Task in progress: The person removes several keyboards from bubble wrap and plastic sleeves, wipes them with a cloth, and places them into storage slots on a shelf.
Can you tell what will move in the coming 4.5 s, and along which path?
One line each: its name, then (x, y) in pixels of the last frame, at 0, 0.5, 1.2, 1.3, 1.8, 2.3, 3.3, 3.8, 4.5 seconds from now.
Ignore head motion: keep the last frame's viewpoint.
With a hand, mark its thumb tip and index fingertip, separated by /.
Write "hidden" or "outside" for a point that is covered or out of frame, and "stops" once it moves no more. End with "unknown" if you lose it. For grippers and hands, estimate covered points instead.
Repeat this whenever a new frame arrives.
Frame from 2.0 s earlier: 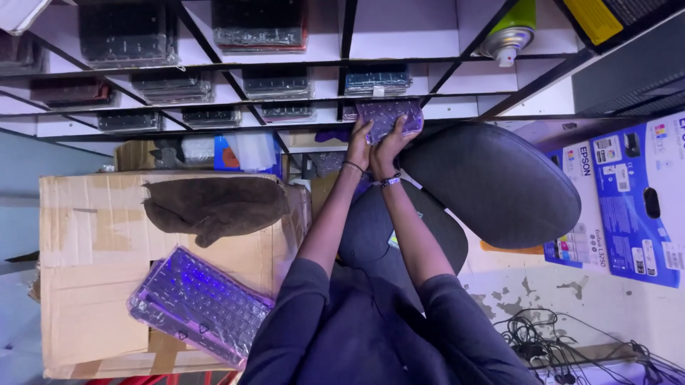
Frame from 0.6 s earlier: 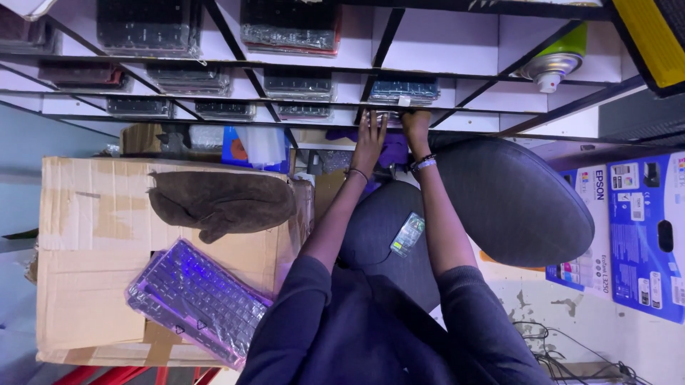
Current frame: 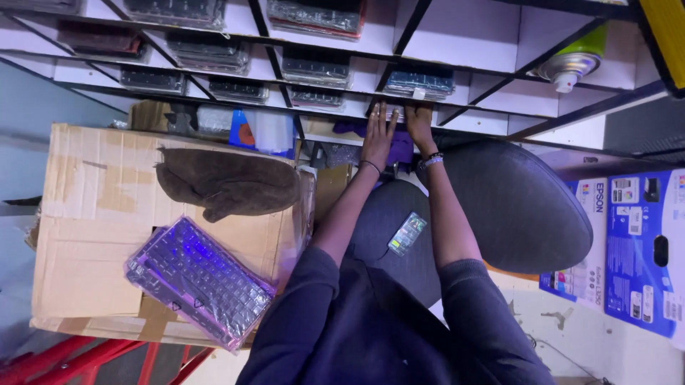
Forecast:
keyboard in pink plastic sleeve: (390, 112) (373, 106) stops
keyboard in pink plastic sleeve with white sticker: (207, 277) (207, 277) (207, 277) (207, 277) (207, 277) (207, 277) (207, 277) (207, 277) (221, 230)
left hand: (387, 131)/(398, 110) (270, 247)/(266, 228) (288, 298)/(286, 278) (281, 305)/(281, 283) (285, 297)/(285, 284) (274, 295)/(270, 281) (245, 302)/(236, 289) (267, 294)/(262, 281) (275, 285)/(257, 270)
right hand: (406, 99)/(408, 91) (372, 184)/(367, 174) outside outside/(283, 377) (273, 379)/(291, 347) (294, 290)/(303, 282) (292, 298)/(311, 280) (285, 314)/(306, 298) (289, 249)/(281, 231)

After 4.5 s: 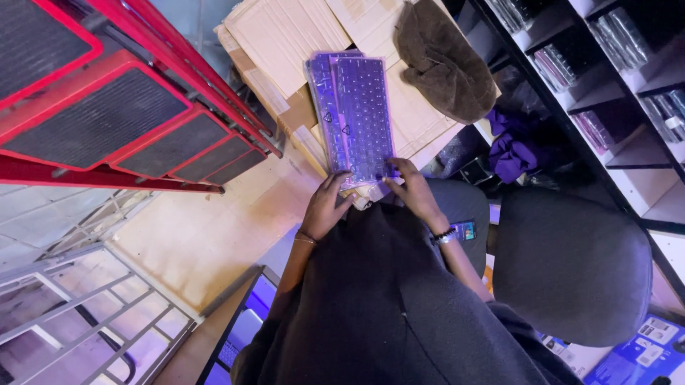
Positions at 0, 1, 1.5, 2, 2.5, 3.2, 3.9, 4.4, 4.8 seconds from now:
keyboard in pink plastic sleeve with white sticker: (363, 120) (354, 135) (355, 133) (353, 134) (355, 132) (342, 132) (335, 138) (377, 170) (510, 183)
brown cloth: (443, 62) (443, 62) (443, 62) (385, 67) (339, 94) (386, 91) (401, 76) (428, 105) (428, 105)
left hand: (356, 196)/(353, 173) (342, 181)/(348, 168) (322, 182)/(329, 174) (325, 186)/(327, 182) (331, 190)/(331, 186) (309, 169)/(304, 173) (302, 179)/(299, 184) (355, 202)/(345, 190) (418, 239)/(413, 220)
right hand: (383, 180)/(387, 162) (392, 151)/(382, 150) (414, 136)/(428, 105) (385, 112)/(384, 88) (350, 128)/(346, 109) (378, 124)/(385, 104) (403, 81)/(397, 64) (387, 213)/(362, 213) (450, 231)/(457, 219)

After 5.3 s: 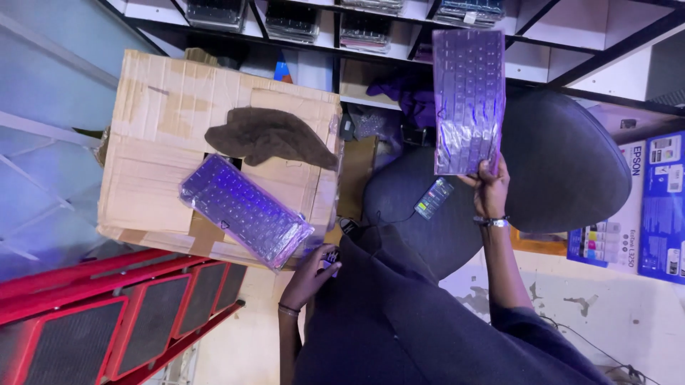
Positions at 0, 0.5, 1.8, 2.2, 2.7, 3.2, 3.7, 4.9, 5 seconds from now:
keyboard in pink plastic sleeve with white sticker: (468, 103) (448, 102) (425, 50) (432, 51) (422, 48) (431, 50) (430, 47) (421, 54) (421, 54)
left hand: (340, 264)/(336, 246) (321, 271)/(317, 252) (303, 283)/(296, 269) (301, 281)/(295, 266) (297, 282)/(291, 270) (301, 280)/(295, 268) (303, 276)/(297, 263) (294, 274)/(282, 262) (284, 266)/(266, 260)
right hand: (484, 160)/(493, 147) (446, 157)/(456, 143) (439, 49)/(452, 46) (463, 55)/(463, 49) (450, 42)/(462, 41) (471, 44)/(474, 45) (460, 45)/(460, 43) (461, 55)/(470, 45) (423, 93)/(425, 85)

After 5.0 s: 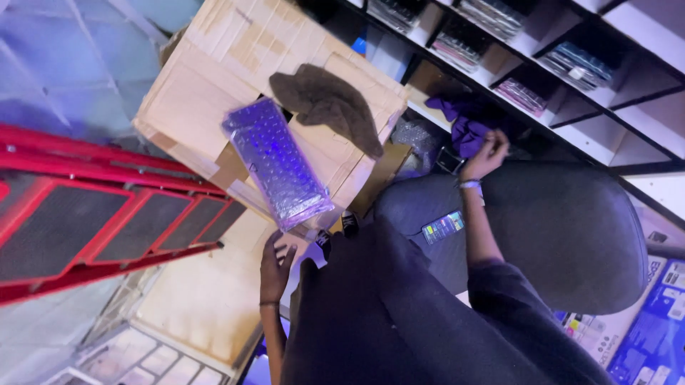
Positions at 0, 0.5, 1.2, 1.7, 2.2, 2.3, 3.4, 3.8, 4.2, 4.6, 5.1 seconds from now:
keyboard in loose pink plastic bag: (277, 164) (268, 157) (246, 186) (264, 181) (271, 189) (271, 190) (240, 181) (323, 171) (326, 169) (286, 171) (276, 168)
brown cloth: (327, 105) (310, 100) (289, 105) (253, 192) (263, 113) (273, 108) (374, 109) (378, 117) (387, 109) (374, 115) (388, 69)
left hand: (295, 245)/(279, 231) (279, 205)/(273, 207) (248, 231)/(252, 234) (269, 235)/(273, 233) (276, 230)/(280, 232) (273, 236)/(265, 243) (247, 205)/(245, 206) (338, 226)/(341, 215) (321, 215)/(305, 211) (263, 203)/(261, 208) (301, 221)/(281, 219)
right hand: (492, 136)/(498, 130) (320, 134)/(318, 100) (306, 116)/(312, 89) (263, 237)/(243, 227) (260, 124)/(251, 108) (274, 96)/(277, 79) (394, 89)/(405, 82) (391, 98)/(401, 92) (412, 93)/(417, 88) (395, 95)/(399, 91) (427, 66)/(419, 38)

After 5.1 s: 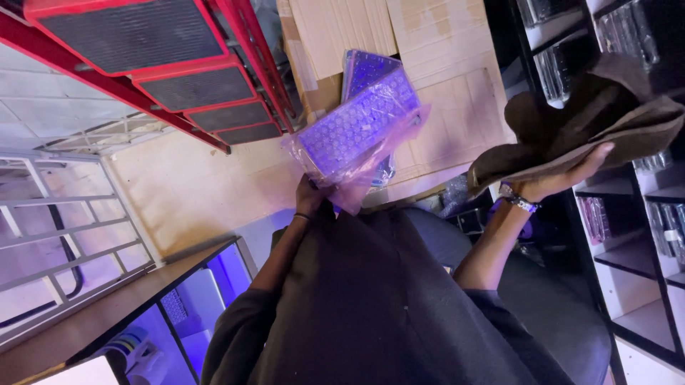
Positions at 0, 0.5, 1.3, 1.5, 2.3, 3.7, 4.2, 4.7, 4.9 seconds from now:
keyboard in loose pink plastic bag: (358, 128) (361, 127) (360, 137) (355, 145) (361, 130) (370, 66) (361, 90) (357, 99) (367, 94)
brown cloth: (578, 126) (316, 142) (319, 162) (369, 157) (494, 125) stops
left hand: (336, 188)/(317, 173) (326, 184)/(318, 182) (281, 164)/(289, 165) (282, 162)/(289, 164) (307, 165)/(314, 161) (330, 70)/(327, 66) (316, 69)/(306, 94) (315, 74)/(325, 79) (336, 116)/(328, 98)
right hand: (603, 148)/(611, 119) (309, 175)/(296, 155) (303, 192)/(306, 175) (352, 177)/(357, 160) (370, 152)/(377, 133) (384, 8)/(392, 7) (382, 39)/(370, 56) (339, 107)/(345, 89) (357, 105)/(352, 90)

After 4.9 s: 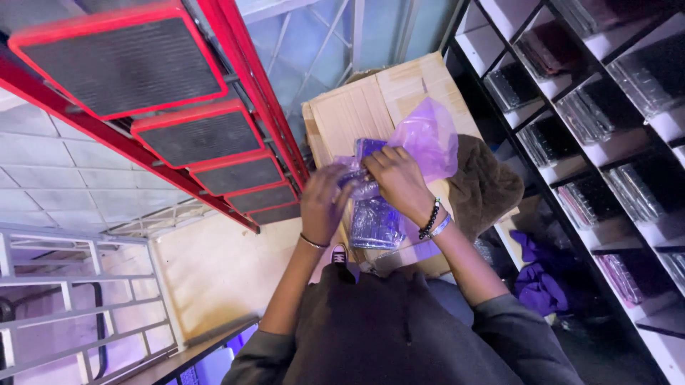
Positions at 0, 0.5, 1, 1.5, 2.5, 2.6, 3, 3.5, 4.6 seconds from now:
keyboard in loose pink plastic bag: (380, 166) (376, 160) (408, 205) (398, 202) (366, 221) (366, 222) (370, 226) (375, 241) (375, 260)
left hand: (356, 183)/(349, 169) (353, 192)/(342, 189) (421, 264)/(424, 253) (360, 181)/(341, 161) (316, 208)/(320, 205) (320, 209)/(325, 207) (329, 222)/(329, 209) (329, 239)/(338, 238) (327, 274)/(331, 267)
right hand: (373, 176)/(368, 164) (381, 207)/(385, 199) (430, 224)/(437, 218) (432, 224)/(440, 214) (417, 194)/(413, 188) (408, 201)/(407, 190) (403, 211)/(403, 202) (410, 228)/(396, 223) (421, 279)/(409, 267)

